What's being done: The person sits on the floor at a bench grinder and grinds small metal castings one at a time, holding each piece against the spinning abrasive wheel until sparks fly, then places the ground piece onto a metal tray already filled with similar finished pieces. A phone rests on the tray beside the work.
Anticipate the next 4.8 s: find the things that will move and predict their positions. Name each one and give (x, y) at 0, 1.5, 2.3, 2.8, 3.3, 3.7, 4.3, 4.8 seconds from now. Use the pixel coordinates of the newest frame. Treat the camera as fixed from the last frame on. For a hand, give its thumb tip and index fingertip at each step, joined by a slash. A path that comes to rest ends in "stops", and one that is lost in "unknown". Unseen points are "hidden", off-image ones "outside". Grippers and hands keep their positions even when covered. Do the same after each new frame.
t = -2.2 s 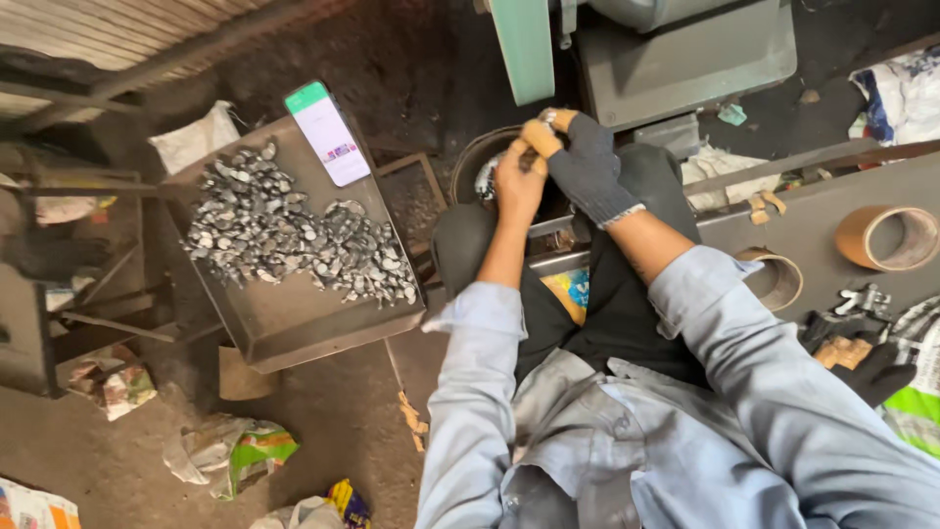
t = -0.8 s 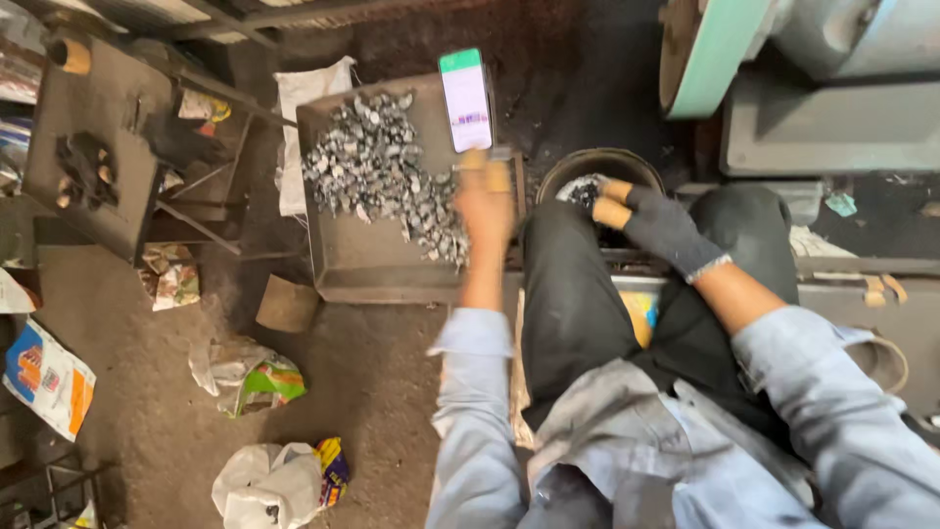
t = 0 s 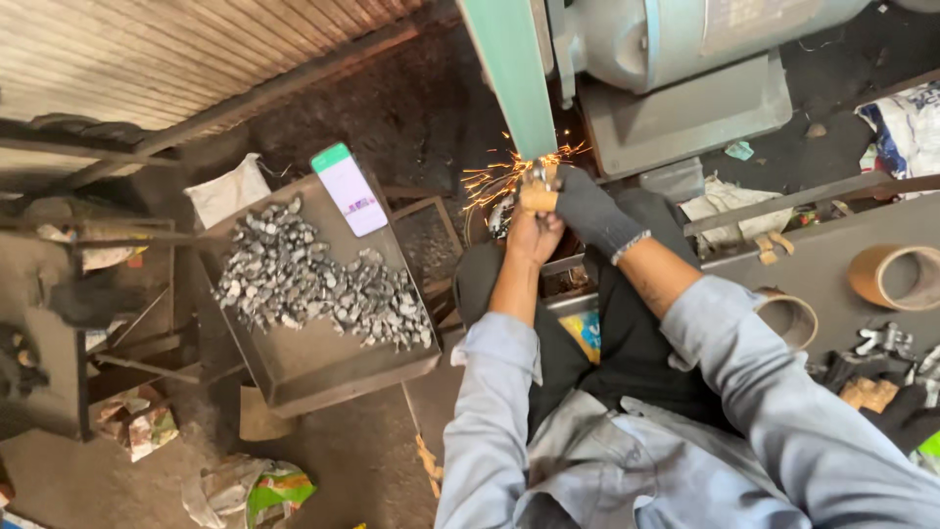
small metal casting: (539, 170) (553, 193) (543, 173) (521, 173) hidden hidden hidden hidden
small metal casting: hidden hidden hidden hidden hidden (531, 221) (539, 170) (548, 179)
left hand: (530, 160)/(550, 163) (570, 209)/(567, 198) (549, 192)/(545, 174) (502, 151)/(500, 136) (381, 236)/(364, 228) (544, 236)/(539, 218) (538, 171)/(549, 164) (548, 233)/(545, 227)
right hand: (524, 195)/(525, 186) (550, 206)/(544, 202) (540, 181)/(535, 188) (508, 196)/(495, 175) (505, 263)/(505, 233) (539, 219)/(526, 220) (529, 191)/(528, 187) (553, 242)/(546, 199)

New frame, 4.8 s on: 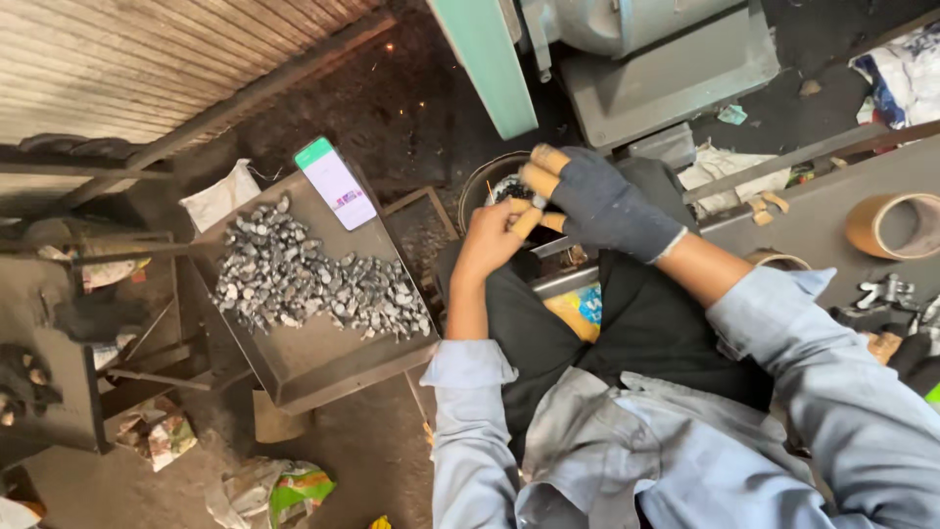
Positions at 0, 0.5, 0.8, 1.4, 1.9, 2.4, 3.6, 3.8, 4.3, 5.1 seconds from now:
small metal casting: (530, 154) (502, 147) (509, 165) (554, 223) (547, 205) (516, 157) (536, 141) (545, 139) (514, 141) hidden
left hand: (537, 211)/(534, 205) (503, 152)/(493, 132) (514, 176)/(510, 165) (583, 255)/(573, 247) (571, 233)/(557, 224) (518, 170)/(505, 150) (552, 162)/(544, 151) (554, 159)/(547, 146) (498, 123)/(490, 109) (389, 228)/(359, 217)
right hand: (541, 219)/(530, 176) (501, 165)/(496, 168) (517, 182)/(504, 188) (555, 238)/(554, 231) (555, 211)/(548, 206) (524, 191)/(507, 184) (524, 157)/(533, 156) (534, 152)/(541, 157) (517, 154)/(500, 142) (540, 243)/(528, 215)

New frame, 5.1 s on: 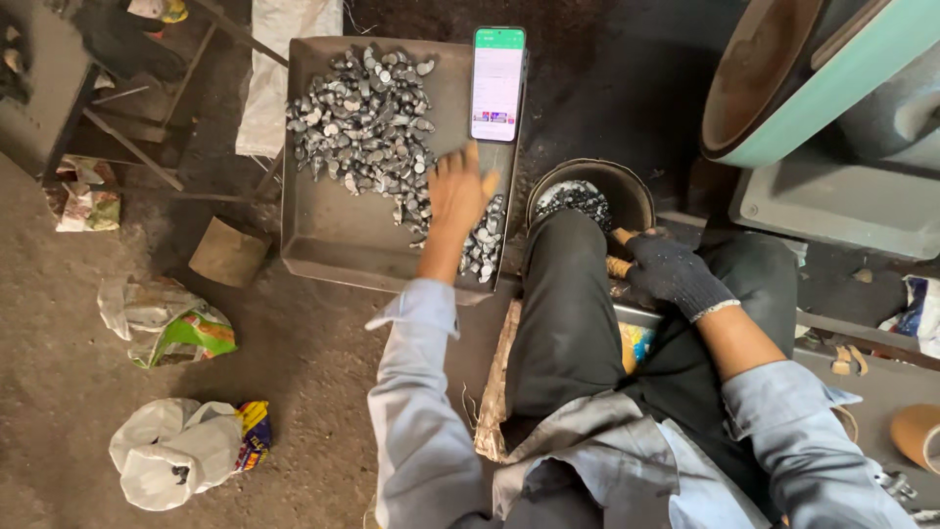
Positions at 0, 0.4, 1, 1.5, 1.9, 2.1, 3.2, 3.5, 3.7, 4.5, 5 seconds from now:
handful of metal castings: hidden hidden hidden hidden (435, 236) (434, 232) (624, 293) (615, 334) (601, 327) (605, 355) (613, 346)
left hand: (501, 164)/(478, 135) (511, 192)/(491, 166) (490, 182)/(481, 167) (373, 141)/(377, 138) (395, 209)/(411, 197) (405, 206)/(421, 197) (624, 261)/(641, 265) (610, 283)/(644, 302) (592, 281)/(633, 304) (621, 317)/(631, 318) (667, 303)/(658, 278)
right hand: (621, 268)/(622, 235) (617, 292)/(625, 261) (617, 294)/(628, 261) (611, 290)/(623, 259) (612, 295)/(627, 278) (609, 294)/(622, 264) (644, 294)/(625, 298) (631, 362)/(620, 347) (656, 410)/(635, 383) (677, 342)/(660, 311) (702, 293)/(705, 281)

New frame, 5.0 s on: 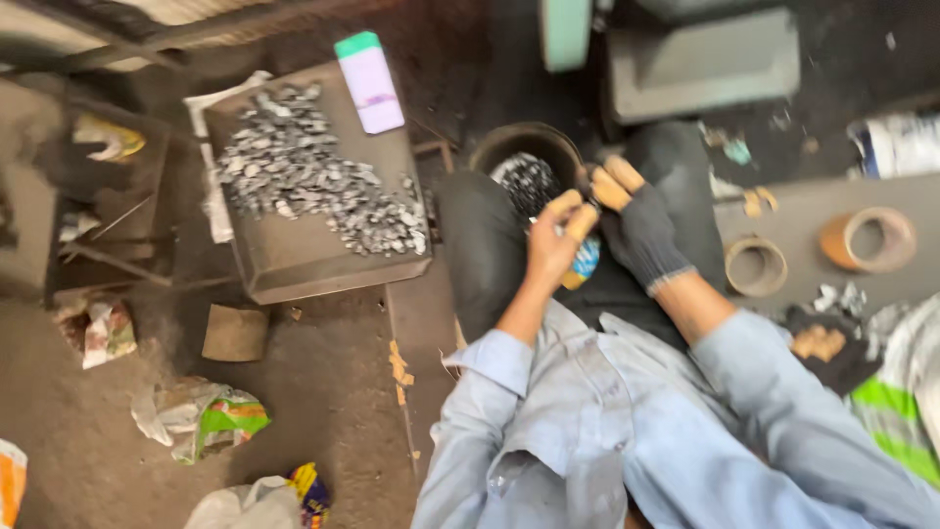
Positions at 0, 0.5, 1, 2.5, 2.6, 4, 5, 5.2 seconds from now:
handful of metal castings: (555, 272) (559, 260) (548, 163) hidden hidden hidden (544, 167) hidden
small metal casting: (586, 188) (576, 207) (558, 110) (566, 93) (557, 94) hidden hidden hidden
small metal casting: hidden hidden hidden hidden hidden hidden (552, 104) (575, 91)
left hand: (586, 215)/(575, 198) (576, 223)/(583, 232) (551, 101)/(567, 111) (574, 134)/(574, 125) (573, 124)/(569, 122) (546, 129)/(523, 109) (552, 118)/(557, 130) (558, 154)/(559, 162)
right hand: (598, 189)/(598, 178) (586, 197)/(565, 196) (540, 116)/(540, 118) (568, 115)/(564, 108) (561, 106)/(556, 109) (541, 160)/(532, 149) (536, 109)/(541, 121) (563, 152)/(577, 114)

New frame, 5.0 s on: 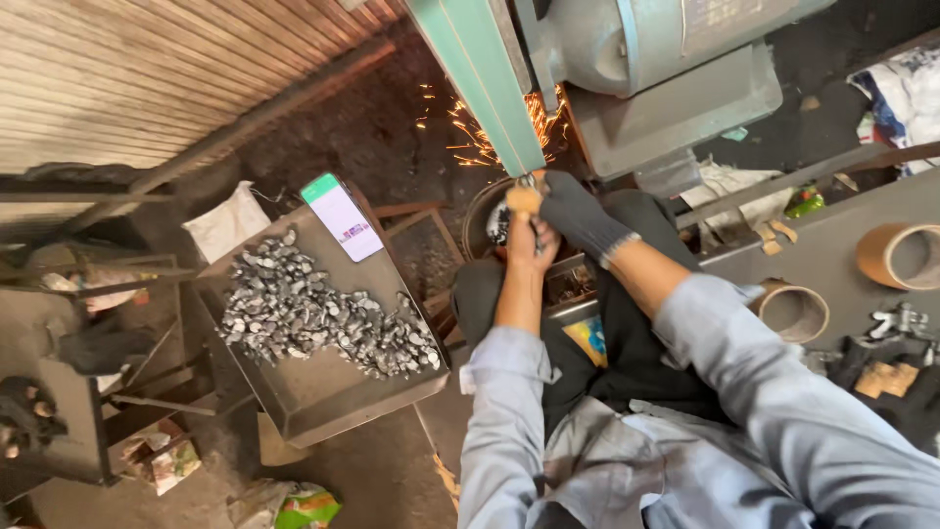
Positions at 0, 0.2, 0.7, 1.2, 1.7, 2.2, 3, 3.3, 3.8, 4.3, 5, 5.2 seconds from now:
handful of metal castings: (536, 240) hidden hidden hidden hidden (543, 265) hidden hidden hidden hidden hidden hidden
small metal casting: (526, 181) (544, 190) (522, 189) (544, 211) (536, 177) (536, 190) hidden hidden hidden hidden hidden hidden
small metal casting: hidden hidden hidden hidden hidden hidden hidden hidden (576, 254) (530, 181) (521, 182) (517, 182)
left hand: (529, 189)/(539, 200) (546, 230)/(550, 235) (525, 197)/(514, 179) (559, 218)/(548, 206) (553, 189)/(550, 190) (534, 203)/(534, 187) (517, 204)/(491, 186) (572, 257)/(556, 235) (578, 254)/(595, 256) (532, 186)/(545, 184) (524, 190)/(510, 170) (491, 176)/(493, 166)
right hand: (511, 200)/(519, 204) (550, 255)/(554, 210) (534, 204)/(515, 206) (539, 225)/(533, 224) (531, 186)/(537, 185) (543, 192)/(530, 194) (549, 252)/(528, 242) (566, 241)/(552, 247) (572, 237)/(576, 253) (517, 197)/(513, 197) (532, 199)/(517, 197) (504, 224)/(497, 211)

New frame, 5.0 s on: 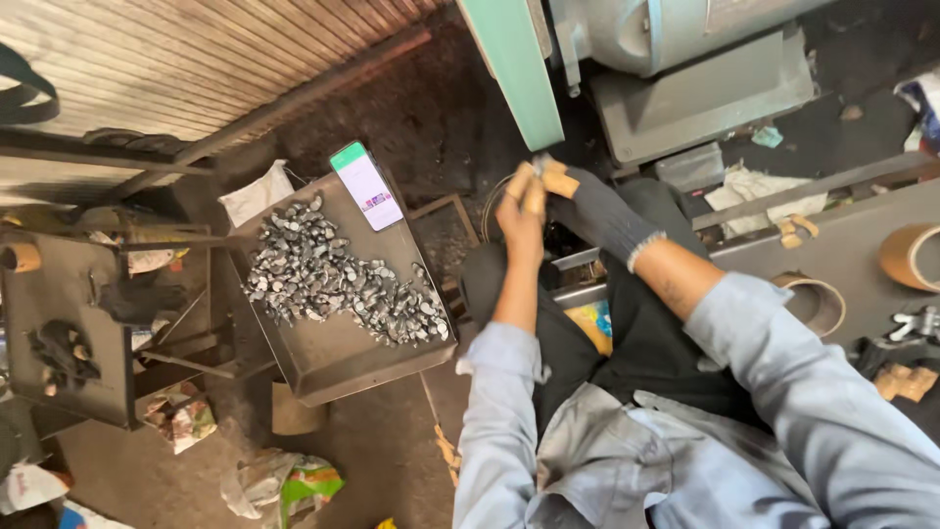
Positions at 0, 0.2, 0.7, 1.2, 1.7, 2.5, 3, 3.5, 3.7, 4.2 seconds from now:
small metal casting: hidden hidden hidden hidden hidden (572, 218) (554, 152) (567, 195) (562, 189) (541, 181)
left hand: (542, 171)/(530, 152) (511, 156)/(514, 147) (577, 186)/(571, 174) (560, 182)/(555, 169) (524, 152)/(519, 140) (580, 222)/(592, 221) (550, 147)/(561, 153) (571, 220)/(556, 198) (559, 200)/(543, 177) (544, 199)/(536, 189)
right hand: (548, 179)/(534, 177) (519, 202)/(514, 190) (558, 176)/(557, 170) (544, 177)/(556, 166) (531, 184)/(529, 179) (574, 214)/(563, 218) (541, 166)/(550, 170) (563, 208)/(564, 194) (567, 185)/(552, 184) (543, 199)/(531, 194)

